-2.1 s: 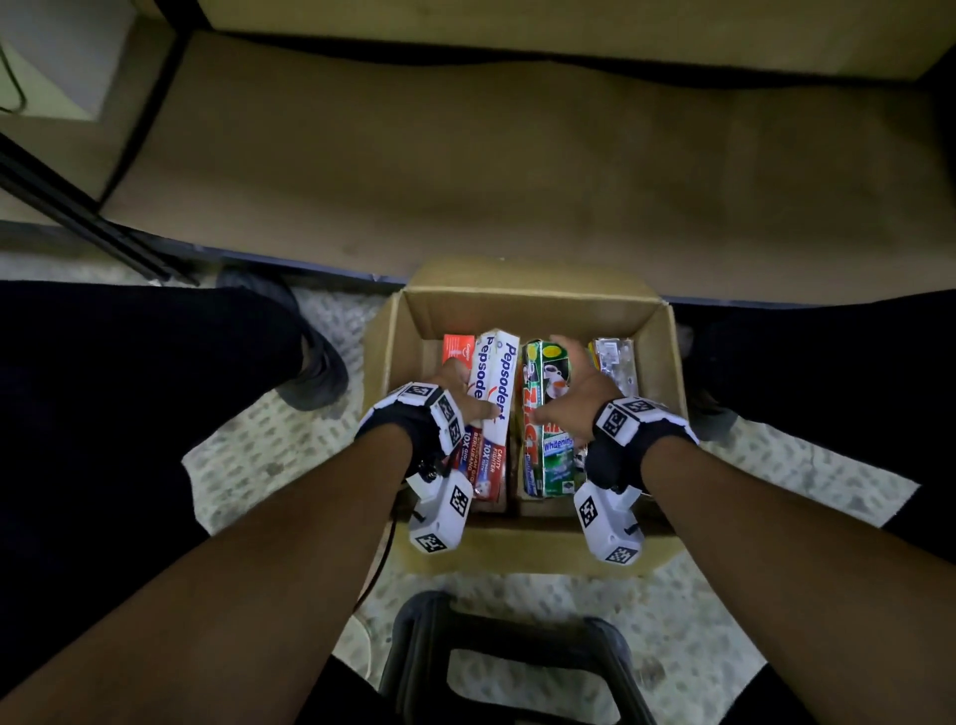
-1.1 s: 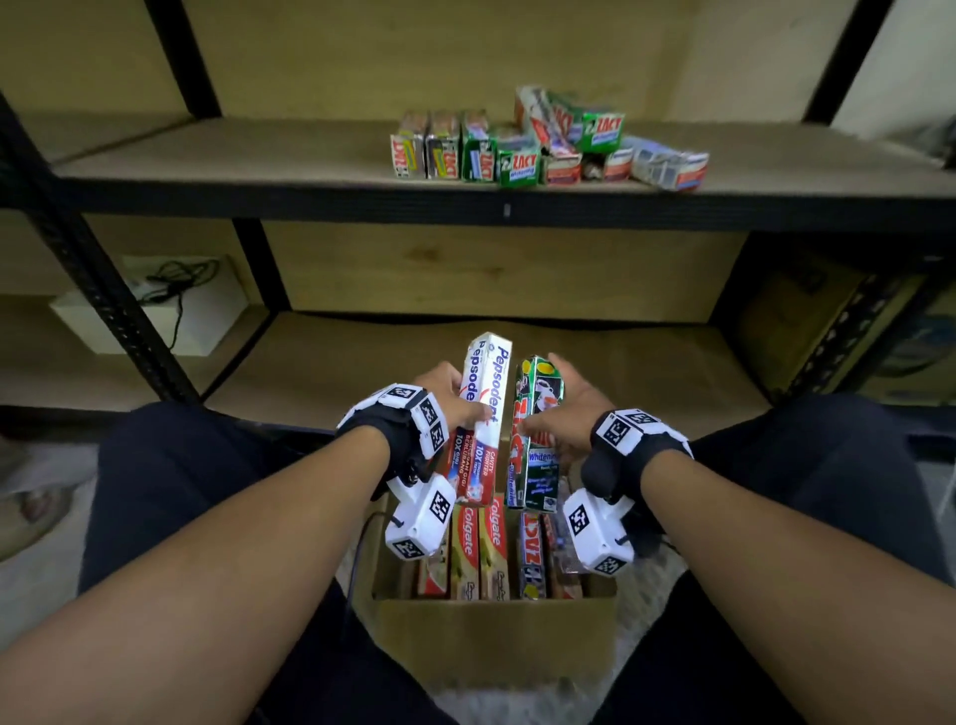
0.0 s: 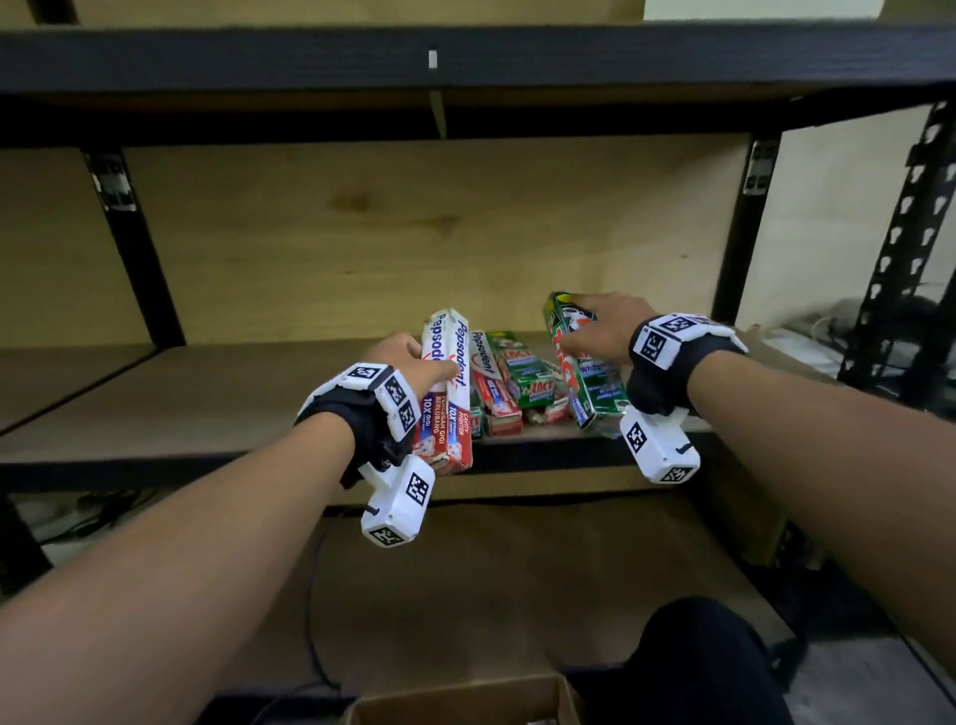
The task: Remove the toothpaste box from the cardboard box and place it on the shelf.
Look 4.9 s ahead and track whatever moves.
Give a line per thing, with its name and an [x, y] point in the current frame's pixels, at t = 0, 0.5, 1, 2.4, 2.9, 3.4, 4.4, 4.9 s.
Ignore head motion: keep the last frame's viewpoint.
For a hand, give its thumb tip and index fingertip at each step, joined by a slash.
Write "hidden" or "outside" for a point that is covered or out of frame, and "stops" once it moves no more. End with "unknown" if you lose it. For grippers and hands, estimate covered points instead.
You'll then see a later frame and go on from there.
green Zact toothpaste box: [586, 363] [578, 373] [568, 372] stops
left hand: [454, 365]/[426, 366] [458, 340]/[434, 347] [468, 348]/[450, 358] [453, 674]/[447, 677] outside outside outside outside
right hand: [562, 341]/[560, 297] [543, 348]/[552, 328] [559, 335]/[566, 342] [527, 676]/[513, 697] unknown

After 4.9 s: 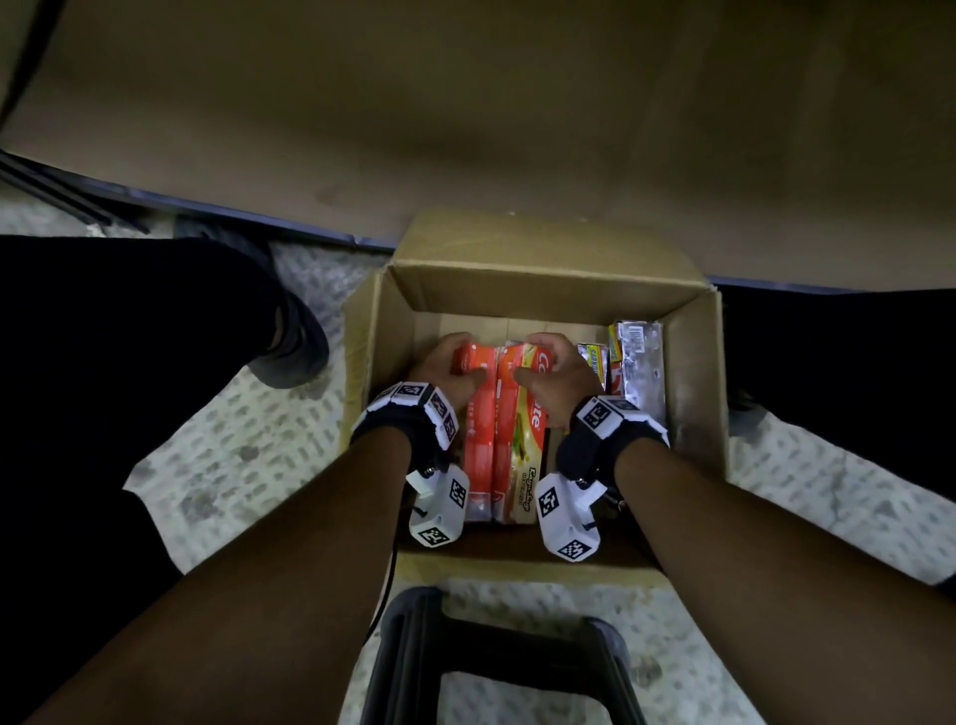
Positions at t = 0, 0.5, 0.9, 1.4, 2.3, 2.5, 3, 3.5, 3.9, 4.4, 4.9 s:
red and yellow Colgate toothpaste box: [476, 431] [473, 429] [474, 411] [486, 385] hidden hidden hidden hidden hidden hidden hidden
red and yellow Colgate toothpaste box: [521, 433] [520, 434] [541, 434] [603, 424] hidden hidden hidden hidden hidden hidden hidden
left hand: [489, 371]/[484, 343] [485, 403]/[474, 376] [491, 390]/[468, 352] [515, 364]/[472, 305] unknown
right hand: [510, 369]/[521, 340] [515, 415]/[530, 345] [536, 420]/[544, 337] [602, 396]/[632, 271] unknown

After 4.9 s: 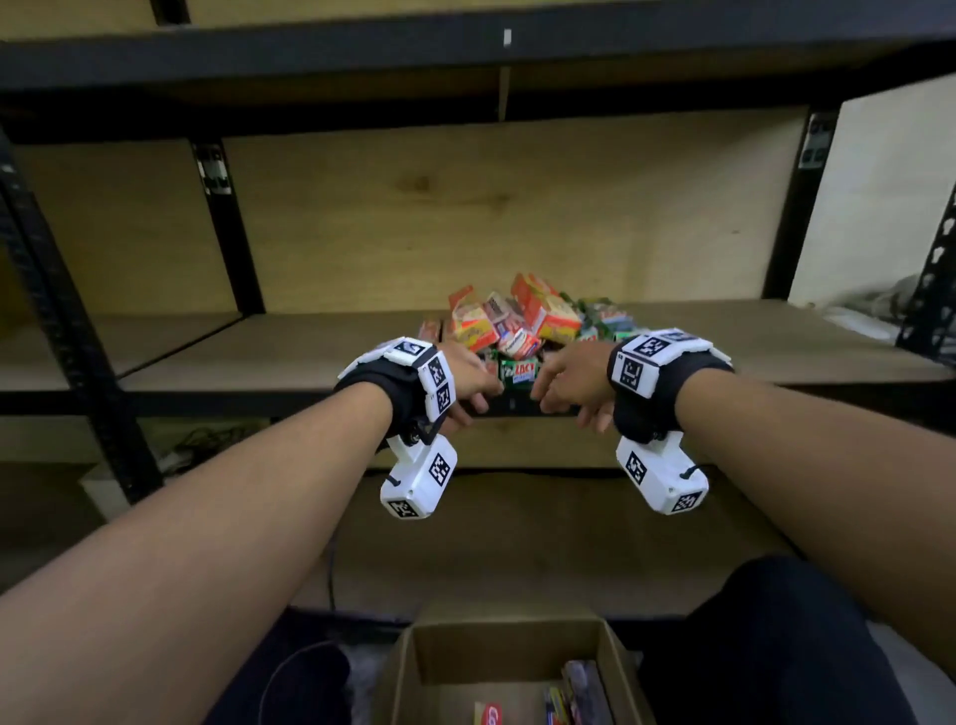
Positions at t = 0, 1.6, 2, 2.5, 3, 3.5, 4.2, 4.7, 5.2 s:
red and yellow Colgate toothpaste box: [487, 715] [487, 715] outside outside outside [475, 701] [473, 612] [436, 486] [414, 321]
silver Zact toothpaste box: [586, 692] [586, 692] [579, 704] [571, 719] outside [570, 703] [579, 605] [574, 457] [528, 320]
left hand: [501, 387]/[491, 395] outside/[483, 702] outside/[483, 701] outside/[473, 702] outside/[476, 687] [490, 704]/[461, 618] [495, 580]/[451, 481] [466, 452]/[419, 347] [432, 309]/[416, 260]
right hand: [545, 403]/[536, 402] [568, 676]/[572, 679] [567, 724]/[568, 692] outside/[577, 691] outside/[569, 689] [561, 686]/[553, 634] [561, 571]/[559, 510] [551, 421]/[553, 353] [503, 282]/[513, 242]

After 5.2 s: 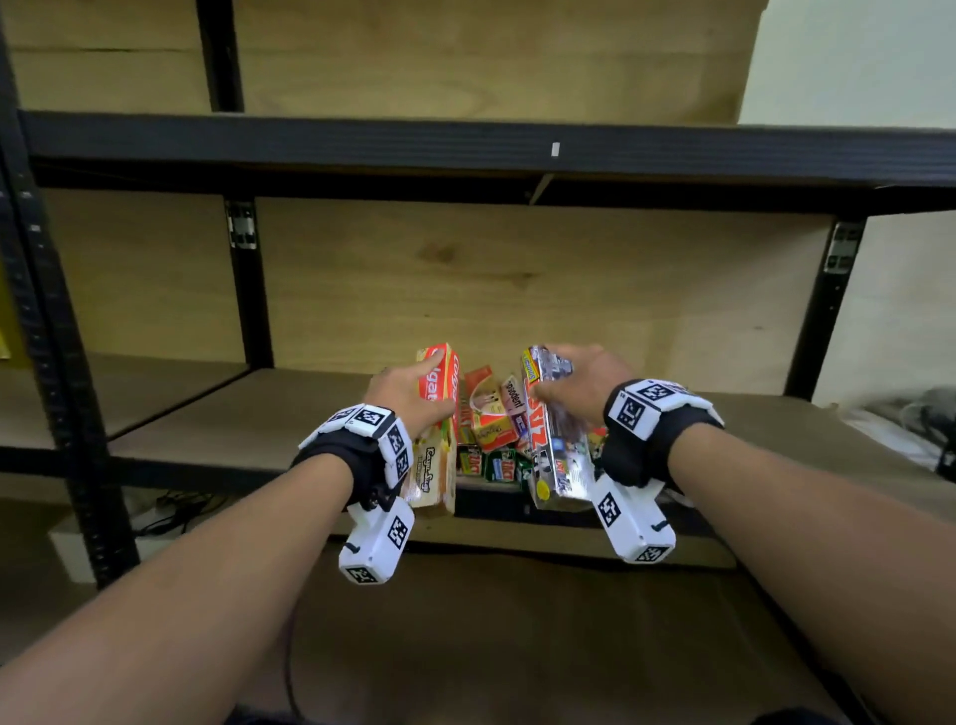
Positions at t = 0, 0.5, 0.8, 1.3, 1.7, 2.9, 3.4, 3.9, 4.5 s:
red and yellow Colgate toothpaste box: [435, 428] [445, 396] [450, 405] [454, 414] stops
silver Zact toothpaste box: [554, 426] [522, 391] stops
left hand: [452, 404]/[439, 348] [470, 360]/[456, 342] [473, 369]/[465, 369] [473, 373]/[471, 380] [487, 416]/[485, 429] outside outside outside outside
right hand: [530, 383]/[542, 339] [495, 347]/[506, 351] [492, 349]/[514, 368] [532, 368]/[536, 367] [569, 424]/[575, 425] outside outside outside outside

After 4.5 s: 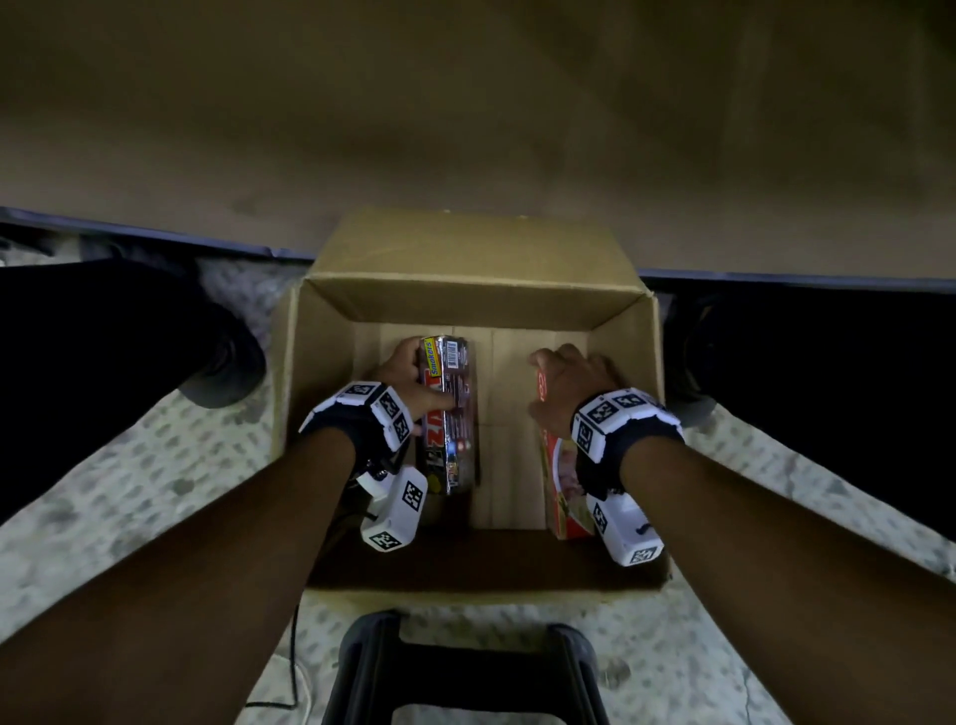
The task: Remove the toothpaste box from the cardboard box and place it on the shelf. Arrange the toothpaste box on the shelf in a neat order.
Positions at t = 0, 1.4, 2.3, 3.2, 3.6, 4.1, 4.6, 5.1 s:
red and yellow Colgate toothpaste box: [563, 456] [572, 422] hidden hidden hidden hidden hidden hidden
left hand: [456, 408]/[436, 351] [463, 398]/[431, 283] unknown
right hand: [534, 406]/[536, 357] [571, 419]/[599, 291] unknown

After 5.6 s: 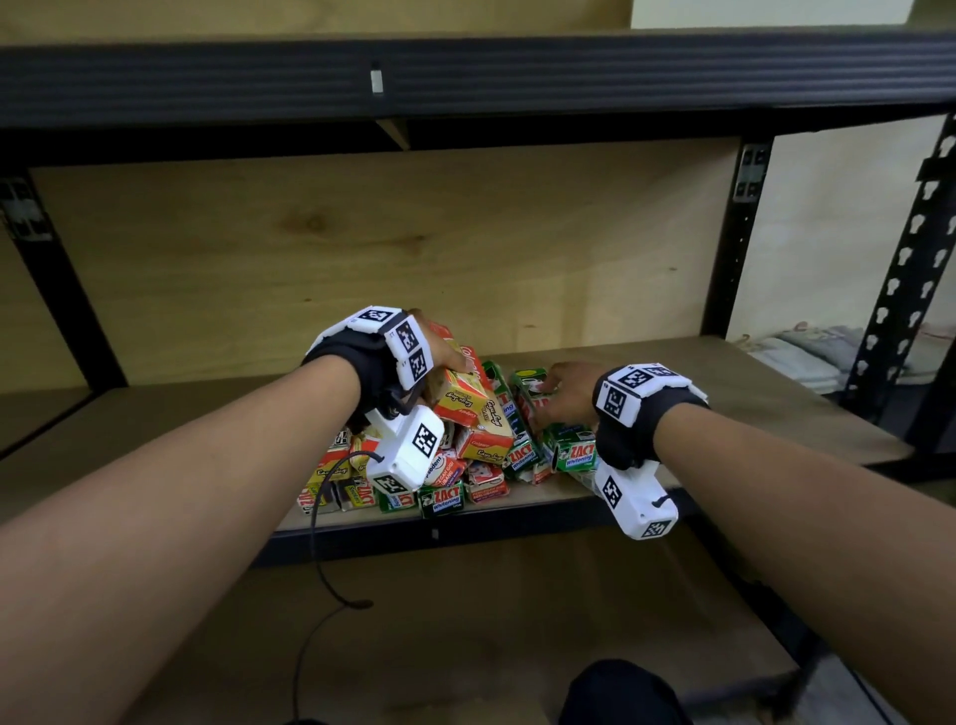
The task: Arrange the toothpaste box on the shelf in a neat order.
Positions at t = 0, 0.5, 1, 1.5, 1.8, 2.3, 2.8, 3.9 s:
green Zact toothpaste box: [556, 425] [556, 425] [556, 425] [556, 425] [556, 425] [556, 425] hidden [597, 419]
red and yellow Colgate toothpaste box: [485, 429] [485, 429] [485, 429] [468, 408] [460, 396] [392, 369] [391, 393] [391, 393]
red and yellow Colgate toothpaste box: [457, 381] [401, 341] [368, 383] [369, 391] [366, 391] [358, 391] [350, 404] [350, 404]
left hand: [468, 364]/[442, 347] [424, 316]/[409, 290] [385, 362]/[379, 347] [382, 354]/[377, 345] [384, 353]/[374, 345] [356, 355]/[360, 356] [398, 346]/[390, 350] [530, 407]/[514, 398]
right hand: [527, 427]/[549, 400] [538, 422]/[559, 404] [528, 419]/[553, 403] [444, 400]/[479, 377] [441, 364]/[464, 367] [371, 348]/[394, 345] [439, 350]/[462, 355] [587, 409]/[598, 412]

